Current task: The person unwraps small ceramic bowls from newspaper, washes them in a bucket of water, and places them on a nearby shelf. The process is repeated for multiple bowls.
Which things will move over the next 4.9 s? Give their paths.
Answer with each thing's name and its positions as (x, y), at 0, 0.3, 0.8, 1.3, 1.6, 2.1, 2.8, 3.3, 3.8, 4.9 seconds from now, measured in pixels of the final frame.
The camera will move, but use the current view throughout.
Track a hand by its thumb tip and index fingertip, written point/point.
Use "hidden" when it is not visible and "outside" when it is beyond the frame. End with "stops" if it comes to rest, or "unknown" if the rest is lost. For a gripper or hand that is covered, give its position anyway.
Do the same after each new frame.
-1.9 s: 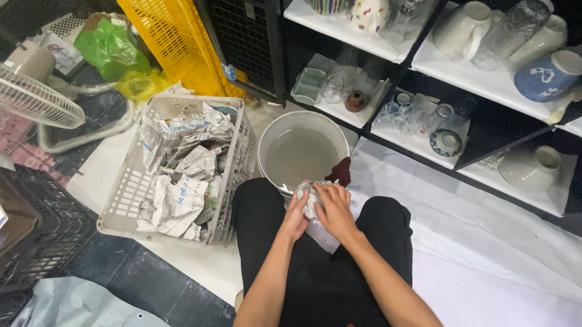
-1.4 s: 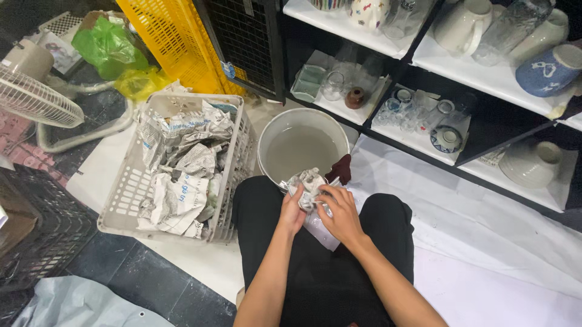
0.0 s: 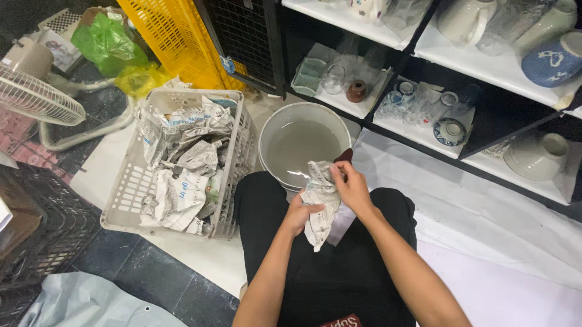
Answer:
small blue-and-white ceramic bowl: hidden hidden hidden hidden hidden (311, 187) (312, 178) (312, 163) stops
crumpled newspaper wrapper: (320, 202) (321, 200) (316, 195) (316, 189) (312, 187) (307, 179) (290, 176) (202, 149) (197, 164) (197, 159)
left hand: (322, 206)/(320, 188) (323, 207)/(319, 186) (319, 202)/(312, 188) (297, 183)/(310, 180) (297, 183)/(304, 178) (298, 182)/(301, 175) (283, 181)/(290, 174) (200, 165)/(203, 149) (220, 176)/(218, 171) (303, 165)/(301, 166)
right hand: (333, 170)/(335, 169) (333, 177)/(328, 175) (327, 193)/(330, 189) (324, 190)/(326, 181) (319, 191)/(321, 186) (348, 181)/(351, 171) (324, 175)/(323, 180) (326, 159)/(321, 166) (323, 162)/(322, 170) (318, 166)/(323, 164)

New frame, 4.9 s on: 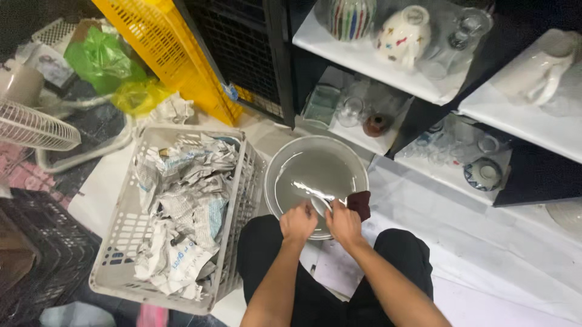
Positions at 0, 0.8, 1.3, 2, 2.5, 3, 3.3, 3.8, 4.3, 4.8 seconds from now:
small blue-and-white ceramic bowl: (320, 206) (315, 200) (310, 197) (314, 206) (315, 208) stops
right hand: (327, 209)/(333, 206) (319, 201)/(322, 194) (311, 199)/(313, 198) (319, 212)/(309, 203) (322, 205)/(323, 205) (315, 203)/(322, 204) (318, 209)/(325, 202) (326, 205)/(326, 204) (314, 219)/(314, 208) (311, 206)/(322, 205)

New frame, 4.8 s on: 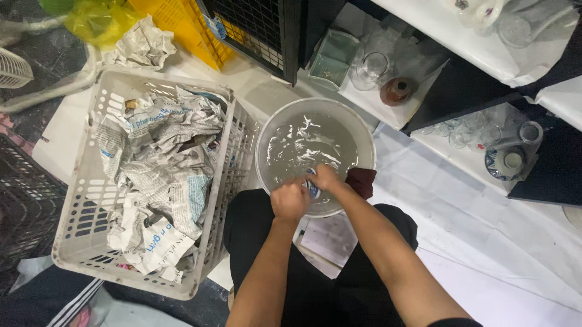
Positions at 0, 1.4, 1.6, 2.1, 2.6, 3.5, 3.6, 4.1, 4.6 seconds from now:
small blue-and-white ceramic bowl: (312, 184) (304, 179) (306, 174) (316, 180) stops
left hand: (305, 187)/(304, 181) (301, 186)/(301, 176) (303, 180)/(294, 160) (305, 178)/(297, 177) stops
right hand: (304, 177)/(316, 176) (307, 180)/(310, 171) (308, 171)/(306, 163) (323, 168)/(325, 168) (324, 179)/(323, 165) (324, 174)/(326, 166) stops

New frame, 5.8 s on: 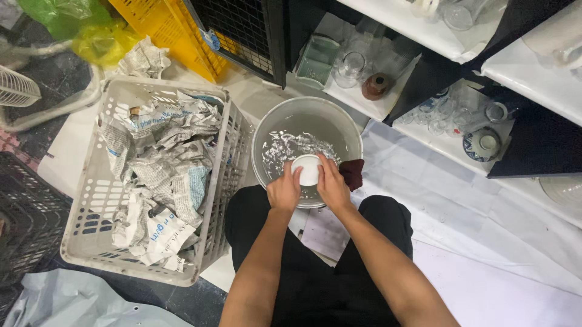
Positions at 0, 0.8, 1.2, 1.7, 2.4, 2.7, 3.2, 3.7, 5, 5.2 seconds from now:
left hand: (302, 170)/(291, 162) (306, 173)/(296, 175) (301, 170)/(294, 176) (309, 172)/(293, 172) (290, 169)/(286, 168) (304, 172)/(288, 167) (297, 185)/(295, 174) (293, 184)/(295, 165) (299, 180)/(295, 183) (299, 179)/(296, 182)
right hand: (320, 167)/(319, 152) (320, 170)/(315, 160) (311, 169)/(319, 156) (315, 168)/(315, 163) (304, 183)/(315, 157) (318, 171)/(321, 164) (317, 186)/(304, 170) (312, 179)/(311, 160) (310, 173)/(310, 171) (302, 168)/(307, 166)

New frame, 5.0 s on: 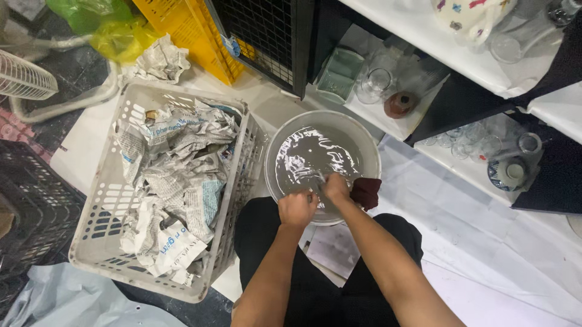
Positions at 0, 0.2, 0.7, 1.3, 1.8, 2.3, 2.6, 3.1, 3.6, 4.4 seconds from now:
small blue-and-white ceramic bowl: (319, 184) (318, 174) (331, 175) (322, 180) (333, 165) (330, 174) (337, 174) (329, 175) (421, 153) (573, 124)
left hand: (314, 194)/(310, 196) (315, 193)/(311, 195) (316, 196)/(311, 190) (313, 175)/(315, 168) (298, 176)/(303, 173) (309, 180)/(311, 175) (330, 173)/(324, 167) (334, 178)/(316, 165) (425, 186)/(424, 157) (555, 160)/outside
right hand: (323, 184)/(324, 181) (317, 179)/(322, 177) (330, 180)/(334, 175) (330, 209)/(325, 201) (336, 177)/(336, 175) (331, 181)/(333, 178) (343, 193)/(341, 183) (347, 200)/(348, 184) (481, 173)/(484, 161) outside

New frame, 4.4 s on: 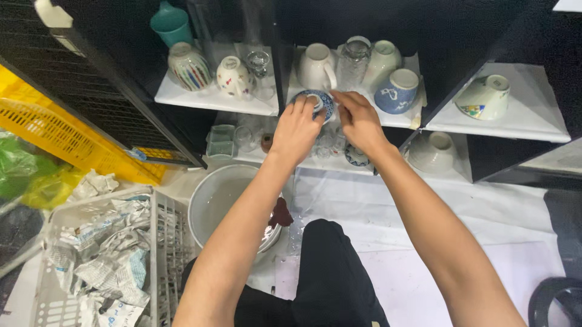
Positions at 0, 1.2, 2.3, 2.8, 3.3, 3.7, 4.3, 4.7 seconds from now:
small blue-and-white ceramic bowl: (314, 105) (312, 90) (312, 90) hidden hidden hidden hidden hidden
crumpled newspaper wrapper: (114, 271) (114, 271) (114, 271) (120, 245) (130, 237) (111, 210) (50, 213) (50, 213)
large crumpled newspaper with blue headline: (96, 229) (96, 229) (96, 229) (96, 229) (96, 229) (96, 229) (99, 255) (111, 270)
left hand: (314, 126)/(323, 108) (288, 166)/(289, 148) (139, 258)/(124, 243) (159, 276)/(125, 260) (125, 284)/(95, 268) (127, 290)/(115, 264) (153, 290)/(147, 275) (156, 291)/(155, 277)
right hand: (343, 107)/(334, 91) (336, 106)/(336, 94) (159, 236)/(151, 225) (159, 256)/(150, 251) (156, 251)/(147, 238) (150, 276)/(138, 272) (135, 234)/(133, 207) (122, 246)/(131, 240)

